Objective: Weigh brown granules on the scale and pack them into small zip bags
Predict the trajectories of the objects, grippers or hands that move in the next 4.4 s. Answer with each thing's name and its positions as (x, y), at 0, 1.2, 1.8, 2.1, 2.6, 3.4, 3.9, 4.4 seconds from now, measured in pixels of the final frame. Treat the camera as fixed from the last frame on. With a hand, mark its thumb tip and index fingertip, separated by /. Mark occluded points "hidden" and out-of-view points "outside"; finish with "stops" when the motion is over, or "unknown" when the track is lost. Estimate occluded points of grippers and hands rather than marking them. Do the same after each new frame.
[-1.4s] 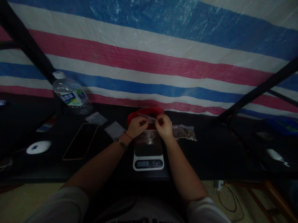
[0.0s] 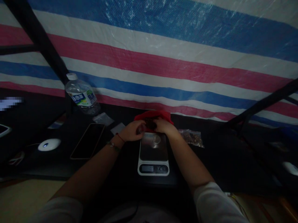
small clear zip bag: (141, 129) (147, 131) (145, 122) stops
small clear plastic cup: (156, 141) (151, 133) (148, 121) stops
left hand: (142, 134)/(146, 124) (151, 137)/(154, 126) (147, 124)/(151, 119) (147, 125)/(149, 119) (147, 125)/(149, 119) (148, 125)/(149, 120) (147, 125)/(149, 117) (147, 126)/(150, 120)
right hand: (154, 129)/(151, 123) (153, 124)/(151, 120) (152, 125)/(149, 122) (153, 124)/(149, 122) (154, 125)/(149, 124) (150, 120)/(147, 118) (156, 121)/(150, 120) (156, 128)/(153, 125)

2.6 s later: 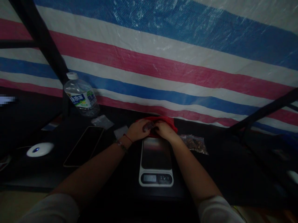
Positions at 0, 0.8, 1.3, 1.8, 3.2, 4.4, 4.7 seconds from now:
right hand: (156, 130)/(151, 128) (153, 124)/(150, 122) (159, 125)/(153, 124) (158, 132)/(155, 129) (154, 133)/(150, 127) (159, 123)/(152, 122) (155, 131)/(151, 127)

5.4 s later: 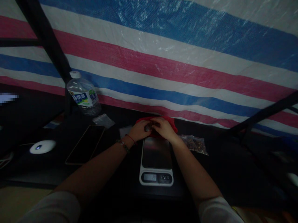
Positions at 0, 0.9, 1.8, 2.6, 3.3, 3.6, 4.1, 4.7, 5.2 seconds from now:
small clear plastic cup: (150, 126) (150, 125) (150, 127) (150, 124) (160, 132) (160, 150) stops
left hand: (151, 130)/(153, 124) (151, 129)/(151, 122) (152, 130)/(152, 125) (151, 129)/(153, 119) (149, 128)/(148, 115) (152, 130)/(148, 114) (151, 131)/(153, 117) (153, 133)/(157, 122) (154, 132)/(154, 123)
right hand: (154, 126)/(149, 120) (154, 131)/(151, 126) (154, 125)/(150, 123) (155, 121)/(152, 122) (158, 136)/(156, 128) (158, 159)/(156, 144) (149, 127)/(146, 131) (151, 129)/(149, 131) (155, 124)/(152, 125)

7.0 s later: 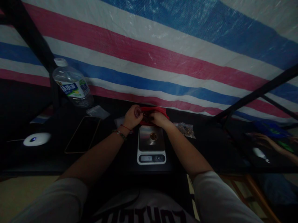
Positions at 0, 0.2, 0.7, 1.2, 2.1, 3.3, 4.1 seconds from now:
right hand: (151, 121)/(149, 120) (151, 120)/(149, 120) (155, 122)/(151, 122) (154, 138)/(150, 139) (154, 135)/(152, 137) (165, 134)/(163, 133) (161, 118)/(159, 119)

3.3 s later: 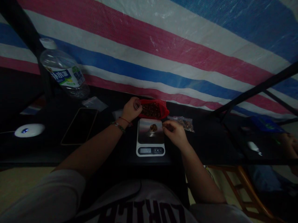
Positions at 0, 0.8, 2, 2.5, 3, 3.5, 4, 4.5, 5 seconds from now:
small clear zip bag: (137, 104) (137, 104) (142, 109) (144, 110) (143, 110) (144, 111) (142, 111) (141, 108) (134, 104)
small clear plastic cup: (153, 129) (153, 129) (153, 129) (153, 129) (154, 129) (155, 112) (149, 110) (152, 109) (152, 127)
left hand: (140, 107)/(139, 100) (141, 107)/(139, 100) (146, 113)/(146, 106) (147, 115)/(148, 104) (148, 114)/(146, 106) (149, 116)/(147, 108) (148, 115)/(146, 109) (147, 112)/(144, 105) (141, 105)/(135, 99)
right hand: (164, 128)/(163, 126) (162, 111)/(159, 112) (144, 111)/(141, 113) (142, 111)/(140, 112) (154, 137)/(153, 123) (153, 116)/(153, 108) (149, 112)/(146, 108) (154, 113)/(150, 101) (151, 131)/(151, 117)

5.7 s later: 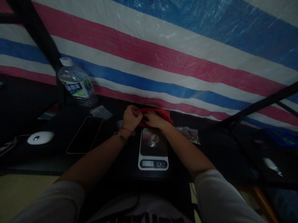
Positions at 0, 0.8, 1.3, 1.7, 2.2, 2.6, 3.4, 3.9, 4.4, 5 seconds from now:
small clear zip bag: (136, 111) (139, 114) (142, 120) (145, 126) (139, 116) (139, 117) (143, 120) (143, 120) stops
small clear plastic cup: (155, 139) (155, 139) (154, 139) (150, 125) (144, 115) (144, 115) (145, 119) (146, 119) (147, 118) (146, 116)
left hand: (140, 114)/(136, 108) (141, 115)/(141, 110) (155, 149)/(156, 136) (155, 133)/(154, 124) (148, 119)/(144, 113) (148, 119)/(147, 111) (148, 122)/(149, 119) (150, 122)/(149, 119) (150, 122)/(150, 117) (149, 121)/(148, 114)
right hand: (144, 121)/(140, 118) (150, 125)/(146, 119) (152, 123)/(148, 122) (153, 121)/(150, 121) unknown

